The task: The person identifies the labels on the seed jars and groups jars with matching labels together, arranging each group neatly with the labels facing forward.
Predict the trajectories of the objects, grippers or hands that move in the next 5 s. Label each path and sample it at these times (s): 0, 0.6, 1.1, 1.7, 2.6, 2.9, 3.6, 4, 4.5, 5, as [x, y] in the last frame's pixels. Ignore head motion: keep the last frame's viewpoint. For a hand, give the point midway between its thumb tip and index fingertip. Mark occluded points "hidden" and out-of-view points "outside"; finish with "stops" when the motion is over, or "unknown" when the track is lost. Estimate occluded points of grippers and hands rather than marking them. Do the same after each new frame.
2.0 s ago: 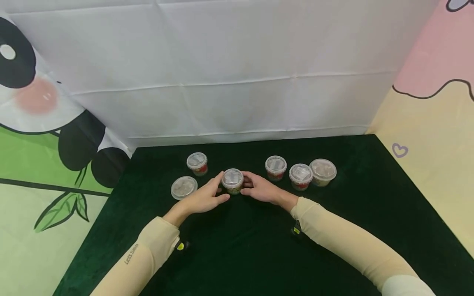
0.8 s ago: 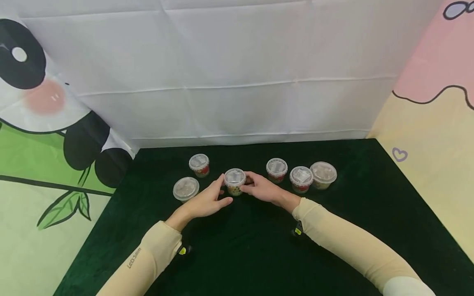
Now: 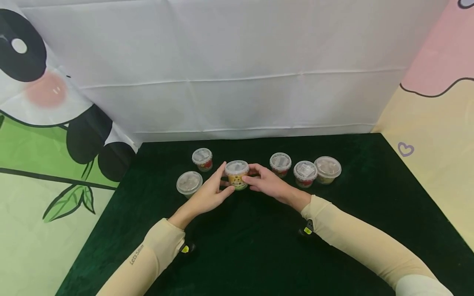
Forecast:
small seed jar with yellow label: [237, 175] [240, 176] [237, 177] [228, 176] [223, 179] [222, 181] [222, 181] [222, 181] [221, 183] [219, 185]
left hand: [224, 173] [227, 173] [224, 174] [216, 174] [212, 177] [211, 177] [212, 180] stops
right hand: [238, 172] [242, 169] [238, 171] [229, 169] [223, 173] [221, 174] [220, 176] [220, 177] [219, 178] [218, 181]

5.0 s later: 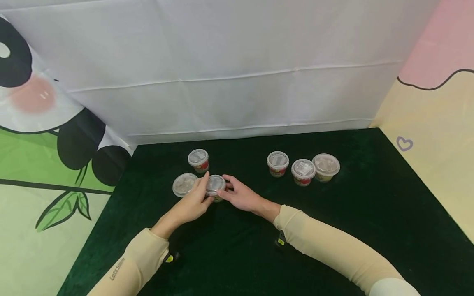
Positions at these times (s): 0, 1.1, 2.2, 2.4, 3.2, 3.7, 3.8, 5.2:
small seed jar with red label: [278, 164] [278, 164] [278, 164] [278, 164] [278, 162] [270, 154] [268, 153] [258, 160]
left hand: [206, 184] [226, 191] [263, 168] [265, 169] [266, 168] [258, 157] [256, 155] [244, 156]
right hand: [215, 182] [251, 166] [278, 158] [278, 159] [277, 159] [271, 148] [269, 147] [260, 151]

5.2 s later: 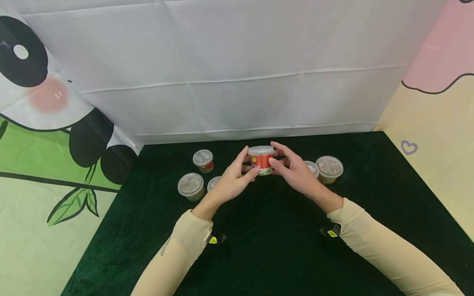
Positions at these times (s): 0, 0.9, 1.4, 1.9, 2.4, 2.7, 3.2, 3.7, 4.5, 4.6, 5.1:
small seed jar with red label: [261, 160] [263, 161] [262, 162] [260, 161] [252, 157] [246, 154] [238, 151] [231, 154] [227, 159] stops
left hand: [247, 156] [247, 156] [246, 157] [244, 157] [237, 154] [230, 151] [224, 146] [218, 148] [215, 155] stops
right hand: [264, 152] [265, 151] [263, 152] [261, 150] [255, 146] [248, 146] [238, 142] [230, 147] [225, 155] stops

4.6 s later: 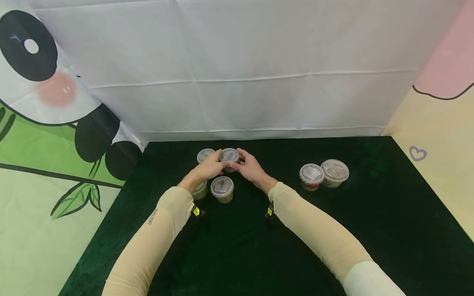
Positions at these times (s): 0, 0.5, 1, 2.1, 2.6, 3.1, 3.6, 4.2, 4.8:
left hand: [219, 155] [219, 157] [219, 157] [221, 157] [259, 168] [294, 188] [295, 188] [295, 188] [290, 186]
right hand: [228, 156] [228, 156] [228, 156] [234, 156] [279, 161] [310, 176] [308, 174] [307, 174] [301, 174]

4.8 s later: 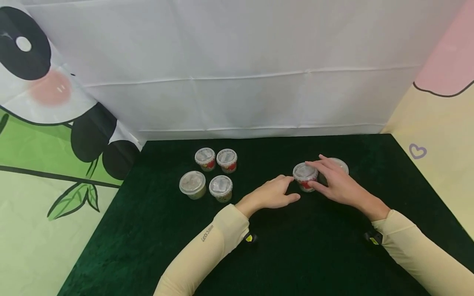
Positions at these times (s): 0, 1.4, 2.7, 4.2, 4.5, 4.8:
small seed jar with red label: [305, 176] [273, 167] stops
left hand: [289, 185] [257, 169] [253, 167] [259, 170] [255, 169] [253, 168]
right hand: [300, 173] [272, 162] stops

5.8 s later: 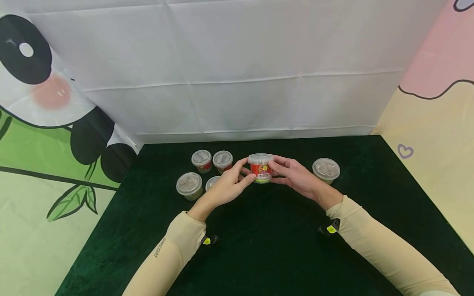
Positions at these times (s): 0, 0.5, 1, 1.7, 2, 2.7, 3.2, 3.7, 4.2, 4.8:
small seed jar with red label: [261, 168] [260, 167] [258, 165] [252, 155] [249, 154] [245, 157] stops
left hand: [246, 166] [245, 165] [243, 163] [238, 152] [237, 150] [235, 155] [233, 155] [234, 156] [236, 161] [235, 160]
right hand: [261, 160] [260, 158] [259, 157] [252, 148] [250, 146] [244, 152] stops

